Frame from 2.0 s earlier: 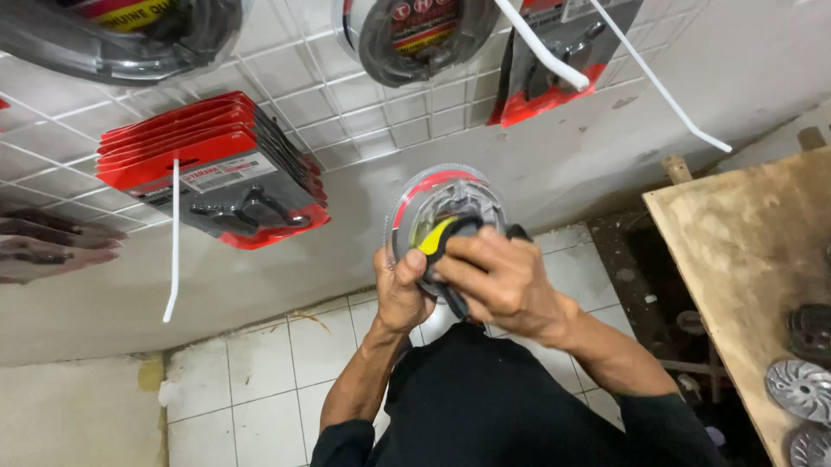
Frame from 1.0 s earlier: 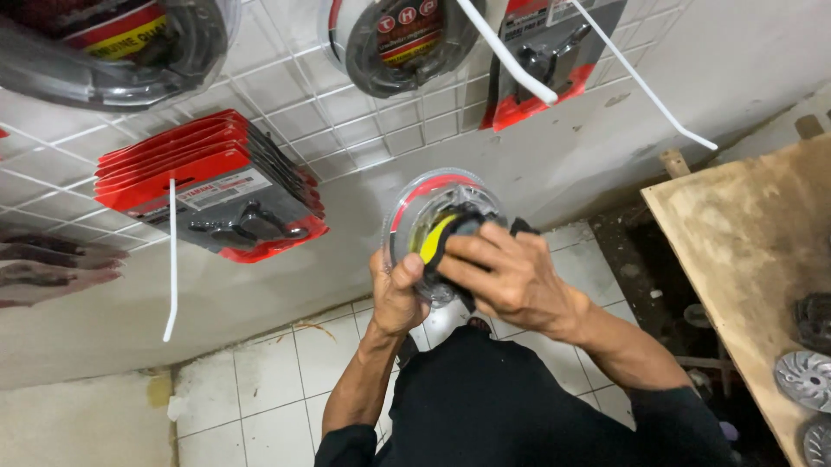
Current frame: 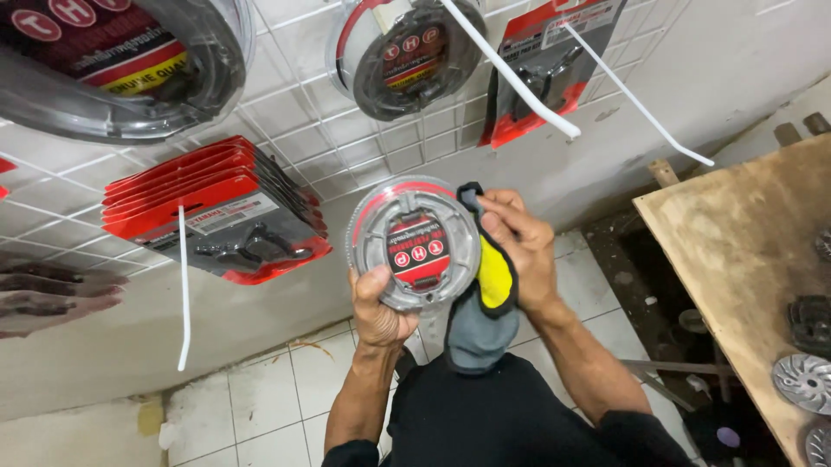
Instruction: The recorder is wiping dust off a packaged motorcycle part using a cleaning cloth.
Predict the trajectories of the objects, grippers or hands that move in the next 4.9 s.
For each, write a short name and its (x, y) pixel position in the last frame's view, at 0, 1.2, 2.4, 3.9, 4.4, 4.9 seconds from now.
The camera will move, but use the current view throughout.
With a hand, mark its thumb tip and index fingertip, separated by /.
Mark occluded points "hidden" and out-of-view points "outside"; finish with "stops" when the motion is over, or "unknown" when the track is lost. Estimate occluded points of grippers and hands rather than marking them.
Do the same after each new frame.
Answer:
round clear package of brake shoes with red label: (414, 243) (447, 231) (424, 256) (437, 276) (429, 274) (428, 275)
yellow and grey cleaning cloth: (483, 285) (495, 300) (500, 266) (422, 275) (434, 277) (439, 286)
left hand: (380, 266)/(389, 225) (402, 255)/(380, 217) (385, 267)/(418, 248) (385, 273)/(425, 255) (378, 260)/(420, 253) (372, 254)/(420, 251)
right hand: (484, 216)/(472, 201) (507, 249)/(498, 261) (558, 260)/(625, 272) (430, 288)/(421, 266) (439, 285)/(431, 276) (443, 296)/(436, 289)

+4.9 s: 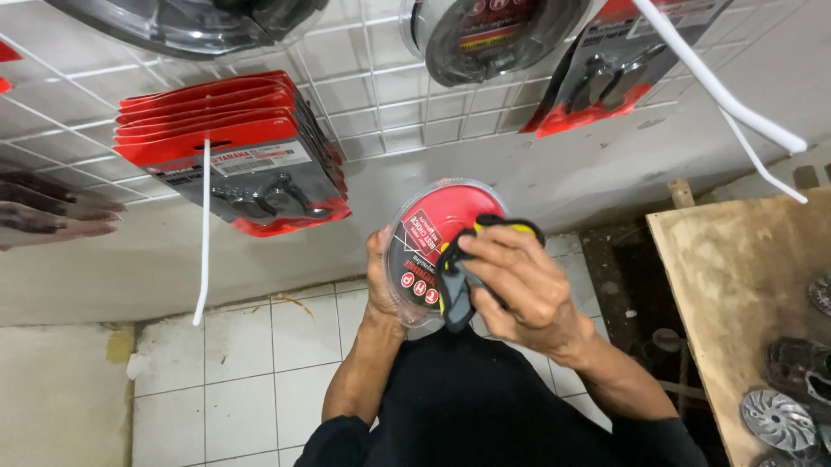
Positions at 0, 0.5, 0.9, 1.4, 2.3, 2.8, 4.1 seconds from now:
round clear package of brake shoes with red label: (444, 246) (446, 242) (444, 242) (439, 239) (447, 234) (451, 243) (465, 222)
yellow and grey cleaning cloth: (467, 262) (458, 260) (457, 274) (490, 243) (471, 278) (473, 241) (451, 264)
left hand: (389, 214)/(439, 220) (388, 221)/(431, 222) (382, 212)/(427, 213) (379, 218)/(427, 218) (383, 215)/(431, 214) (402, 222)/(447, 221) (410, 219)/(453, 219)
right hand: (470, 274)/(463, 265) (455, 266)/(452, 255) (459, 298)/(449, 286) (483, 248)/(491, 245) (463, 285)/(471, 288) (470, 246)/(476, 244) (459, 241)/(460, 238)

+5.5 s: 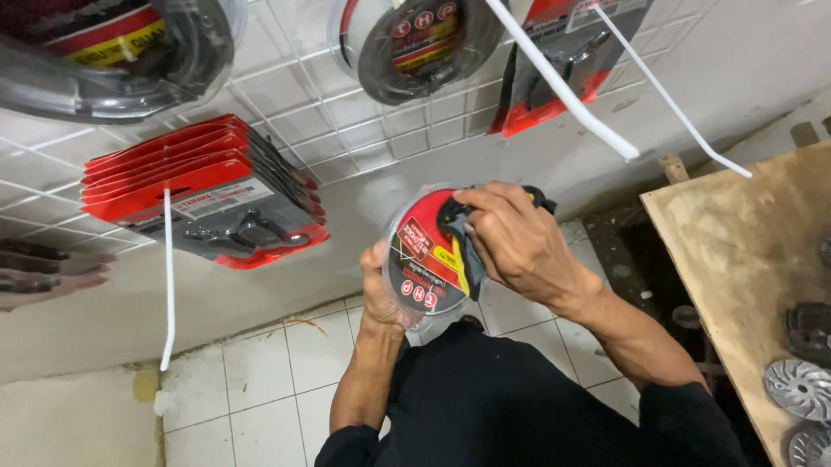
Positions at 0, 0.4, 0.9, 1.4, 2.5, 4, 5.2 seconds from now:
round clear package of brake shoes with red label: (434, 252) (450, 241) (412, 242) (429, 257) (438, 261) (434, 246) (432, 246)
yellow and grey cleaning cloth: (467, 240) (427, 300) (492, 275) (433, 258) (462, 232) (434, 265) (447, 246)
left hand: (374, 233)/(429, 222) (390, 241)/(427, 233) (362, 240)/(418, 220) (381, 241)/(428, 229) (383, 253)/(421, 244) (370, 226)/(419, 235) (373, 230)/(420, 226)
right hand: (462, 220)/(470, 218) (425, 284)/(437, 284) (501, 247)/(506, 250) (438, 245)/(426, 225) (466, 221)/(450, 204) (425, 288)/(412, 277) (453, 243)/(443, 238)

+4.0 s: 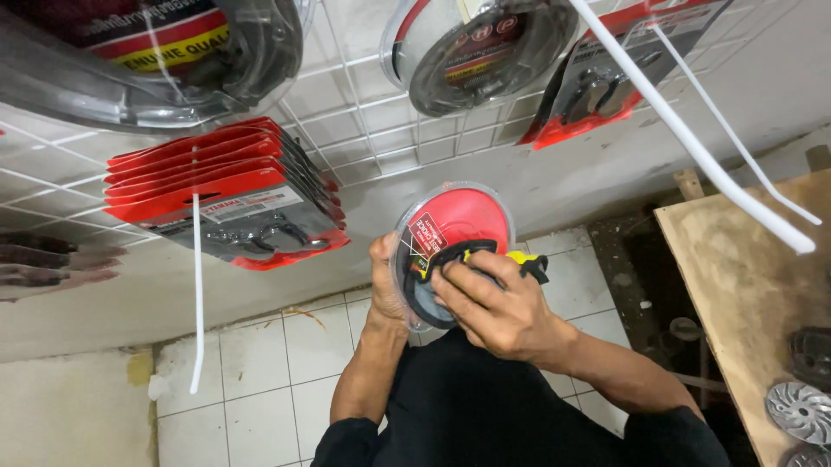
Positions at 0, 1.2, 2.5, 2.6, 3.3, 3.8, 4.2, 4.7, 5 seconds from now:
yellow and grey cleaning cloth: (454, 272) (470, 254) (468, 278) (494, 241) (468, 278) (460, 286) (471, 287) (495, 239) (490, 275)
left hand: (385, 223)/(436, 236) (387, 227)/(437, 226) (383, 226)/(433, 220) (385, 229)/(434, 222) (378, 223)/(446, 215) (381, 222)/(450, 228) (390, 199)/(438, 215) (400, 221)/(442, 219) (452, 256)/(446, 179)
right hand: (444, 296)/(430, 284) (477, 251)/(466, 245) (477, 269)/(468, 263) (495, 230)/(491, 225) (466, 280)/(453, 271) (465, 310)/(445, 282) (485, 316)/(456, 296) (501, 229)/(496, 223) (483, 256)/(487, 250)

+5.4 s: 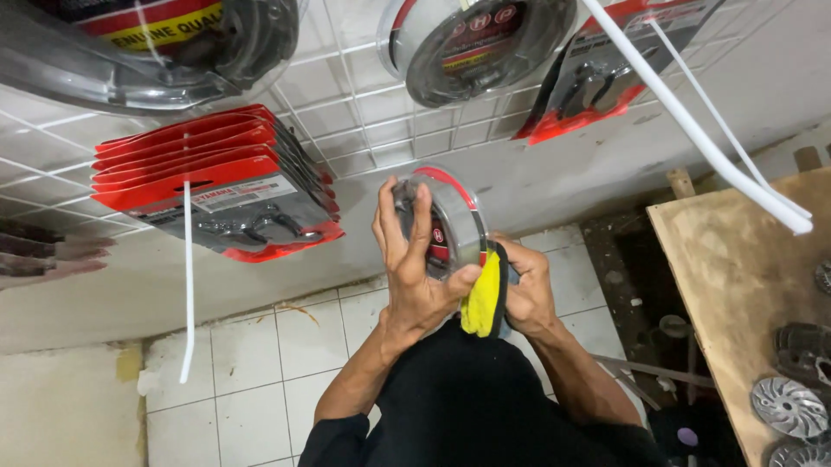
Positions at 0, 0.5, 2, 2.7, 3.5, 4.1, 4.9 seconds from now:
round clear package of brake shoes with red label: (443, 228) (439, 249) (462, 252) (449, 254) (447, 251) (449, 259) (451, 267)
yellow and grey cleaning cloth: (487, 291) (502, 289) (515, 237) (483, 265) (465, 265) (481, 267) (492, 251)
left hand: (489, 272)/(428, 185) (419, 242)/(343, 185) (473, 291)/(452, 257) (464, 300)/(442, 262) (459, 294)/(438, 260) (463, 305)/(442, 265) (467, 292)/(441, 263)
right hand: (470, 271)/(476, 276) (498, 270)/(491, 282) (511, 219)/(507, 207) (491, 275)/(477, 263) (476, 269)/(468, 256) (487, 264)/(478, 258) (508, 246)/(492, 221)

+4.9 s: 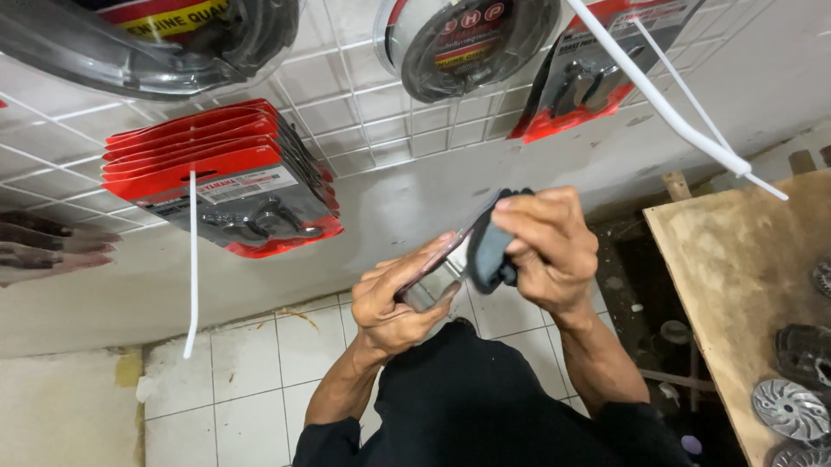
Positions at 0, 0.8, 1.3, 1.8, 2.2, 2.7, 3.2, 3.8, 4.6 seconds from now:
round clear package of brake shoes with red label: (452, 259) (464, 261) (474, 245) (463, 251) (467, 247) (474, 240) (467, 237) (468, 252) (455, 247)
yellow and grey cleaning cloth: (491, 244) (514, 259) (529, 243) (490, 261) (516, 232) (469, 278) (462, 277) (503, 252) (498, 246)
left hand: (467, 284)/(443, 256) (465, 300)/(435, 268) (479, 285)/(466, 242) (479, 289)/(465, 242) (477, 289)/(463, 241) (468, 287)/(469, 238) (469, 282)/(465, 239) (479, 294)/(468, 246) (466, 284)/(441, 248)
right hand: (507, 238)/(491, 216) (487, 245)/(502, 205) (533, 208)/(520, 206) (503, 253)/(486, 252) (529, 224)/(509, 216) (477, 307)/(447, 284) (480, 281)/(464, 262) (517, 242)/(501, 223) (505, 220)/(491, 220)

